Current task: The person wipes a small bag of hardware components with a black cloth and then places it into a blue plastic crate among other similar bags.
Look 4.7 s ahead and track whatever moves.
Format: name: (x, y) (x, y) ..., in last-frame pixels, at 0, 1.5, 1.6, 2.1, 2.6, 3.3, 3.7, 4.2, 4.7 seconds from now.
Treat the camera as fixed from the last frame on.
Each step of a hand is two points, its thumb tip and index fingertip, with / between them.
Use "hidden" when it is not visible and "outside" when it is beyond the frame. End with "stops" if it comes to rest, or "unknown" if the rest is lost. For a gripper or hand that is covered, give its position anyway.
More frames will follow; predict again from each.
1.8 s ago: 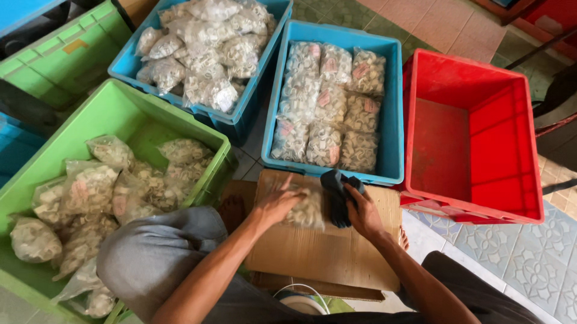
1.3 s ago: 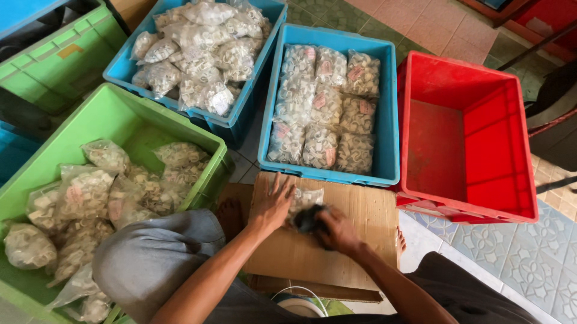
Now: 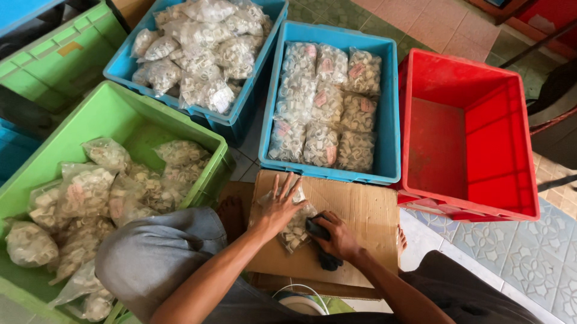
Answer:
black cloth: (323, 241) (315, 243) (316, 237) (307, 232) (313, 248) (312, 240) (311, 246) (311, 241) (310, 245)
left hand: (298, 210)/(306, 204) (290, 241)/(309, 205) (293, 248)/(310, 205) (284, 217)/(282, 187) (290, 223)/(289, 189) (292, 237)/(296, 192) (295, 235)/(299, 191) (295, 234)/(299, 193) (295, 200)/(301, 194)
right hand: (311, 236)/(312, 224) (310, 226)/(315, 222) (311, 218)/(318, 213) (298, 237)/(306, 210) (303, 229)/(298, 212) (314, 211)/(311, 192) (312, 218)/(310, 199) (308, 211)/(309, 194) (305, 213)/(304, 199)

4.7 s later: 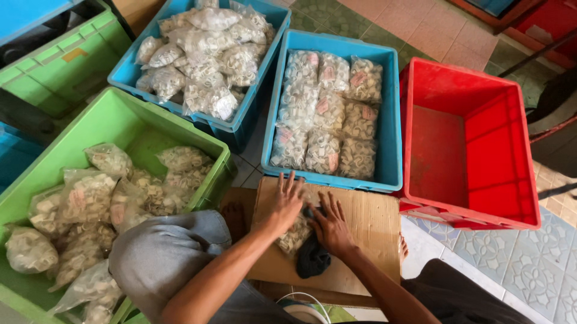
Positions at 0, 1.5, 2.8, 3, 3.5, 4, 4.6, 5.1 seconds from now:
clear bag of white hardware parts: (295, 231) (295, 224) (295, 209) (299, 216) (297, 216) (300, 222) (291, 229) (301, 218)
black cloth: (312, 252) (310, 233) (299, 221) (293, 230) (315, 221) (330, 200) (318, 221) (326, 211)
left hand: (297, 206)/(304, 200) (292, 211)/(306, 201) (280, 212)/(294, 187) (281, 212)/(297, 190) (287, 223)/(300, 190) (285, 226)/(303, 192) (286, 209)/(303, 196) (285, 213)/(297, 200)
right hand: (307, 220)/(307, 205) (309, 217)/(310, 202) (303, 218)/(316, 195) (315, 222)/(316, 202) (328, 215)/(326, 204) (323, 208)/(326, 200) (323, 222)/(321, 204) (322, 204)/(329, 192)

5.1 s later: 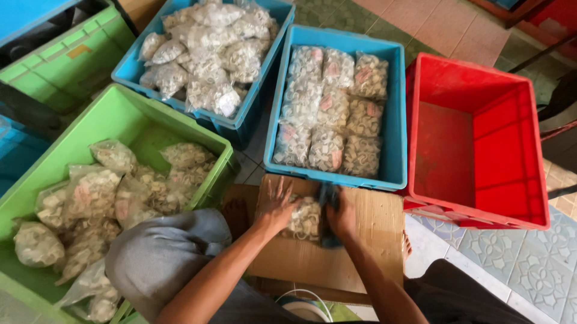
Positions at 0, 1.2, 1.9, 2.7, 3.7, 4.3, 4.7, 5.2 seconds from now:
clear bag of white hardware parts: (303, 219) (302, 231) (312, 219) (360, 97) (341, 103) (338, 100) (335, 108) (335, 108)
black cloth: (329, 212) (346, 224) stops
left hand: (288, 213)/(299, 200) (312, 222)/(296, 206) (296, 242)/(308, 198) (332, 130)/(356, 74) (338, 99)/(337, 93) (331, 99)/(330, 93) (311, 107)/(312, 96) (192, 132)/(195, 119)
right hand: (325, 204)/(332, 192) (316, 252)/(311, 215) (319, 257)/(321, 203) (357, 132)/(370, 85) (331, 122)/(332, 94) (330, 120)/(330, 95) (313, 124)/(311, 96) (208, 148)/(192, 121)

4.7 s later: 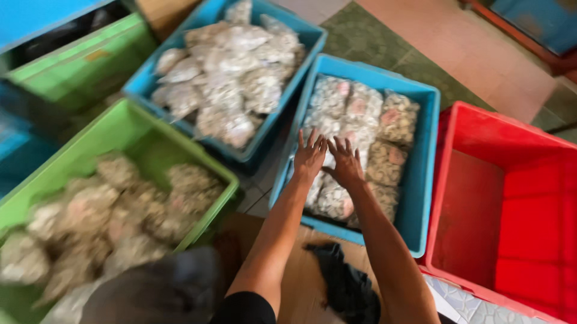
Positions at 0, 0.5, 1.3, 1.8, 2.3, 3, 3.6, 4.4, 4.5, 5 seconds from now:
black cloth: (345, 283) (345, 283) (345, 283) (345, 283) (345, 283) (345, 283) (342, 282) (304, 284) (325, 264) (303, 275)
clear bag of white hardware parts: (191, 180) (191, 180) (181, 185) (190, 184) (237, 193) (301, 261) (307, 259) (309, 250) (301, 267) (311, 251)
left hand: (323, 152)/(326, 139) (185, 173)/(191, 157) (167, 192)/(169, 181) (161, 177)/(169, 181) (223, 177)/(217, 174) (301, 249)/(287, 245) (293, 288)/(313, 247) (281, 282)/(302, 247) (289, 298)/(303, 246) (282, 279)/(302, 242)
right hand: (322, 171)/(325, 139) (201, 191)/(186, 160) (183, 196)/(165, 180) (177, 179)/(157, 177) (224, 195)/(223, 194) (313, 263)/(316, 240) (346, 302)/(334, 276) (297, 304)/(293, 282) (315, 266)/(313, 254) (303, 289)/(295, 274)

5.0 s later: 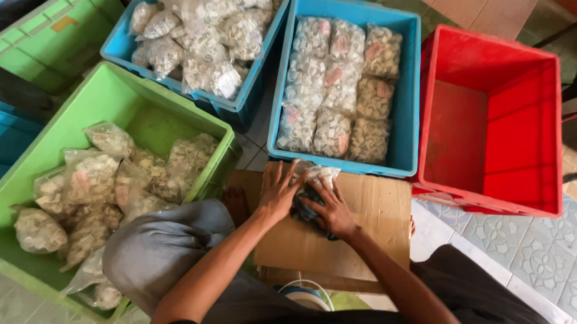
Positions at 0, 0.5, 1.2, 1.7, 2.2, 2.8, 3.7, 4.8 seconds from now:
black cloth: (311, 207) (312, 214) (336, 199) (327, 198) (327, 202) (327, 192) (357, 206) (332, 206)
clear bag of white hardware parts: (316, 184) (317, 186) (308, 194) (307, 194) (309, 197) (310, 202) (320, 197) (307, 199)
left hand: (293, 209)/(307, 173) (288, 209)/(311, 181) (297, 223)/(308, 178) (306, 218)/(310, 178) (300, 215)/(311, 181) (314, 229)/(297, 183) (301, 194)/(303, 183) (299, 205)/(315, 189)
right hand: (313, 211)/(304, 198) (314, 216)/(306, 202) (330, 192)/(334, 179) (325, 200)/(332, 189) (329, 201)/(333, 188) (321, 196)/(324, 184) (372, 176)/(371, 187) (326, 203)/(332, 190)

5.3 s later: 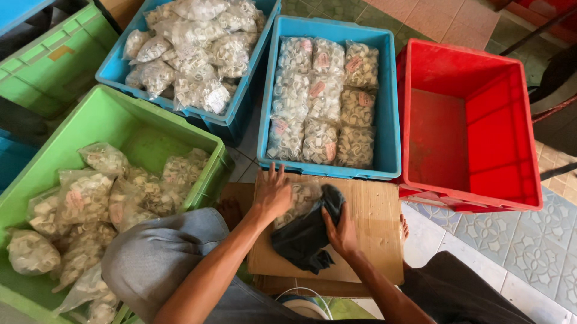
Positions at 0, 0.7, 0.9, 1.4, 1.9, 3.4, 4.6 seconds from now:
black cloth: (308, 234) (310, 225) (318, 213) (305, 233) (304, 223) (305, 224) (311, 219)
clear bag of white hardware parts: (300, 200) (297, 197) (305, 195) (297, 206) (296, 210) (290, 216) (290, 221)
left hand: (291, 201)/(289, 183) (296, 211)/(295, 181) (296, 205)/(300, 182) (298, 228)/(299, 182) (286, 220)/(299, 184) (290, 217)/(301, 188) (296, 230)/(301, 184)
right hand: (315, 211)/(328, 209) (337, 200)/(335, 189) (352, 180)/(355, 173) (318, 235)/(316, 218) (308, 243)/(305, 224) (302, 236)/(314, 219) (311, 208)/(323, 190)

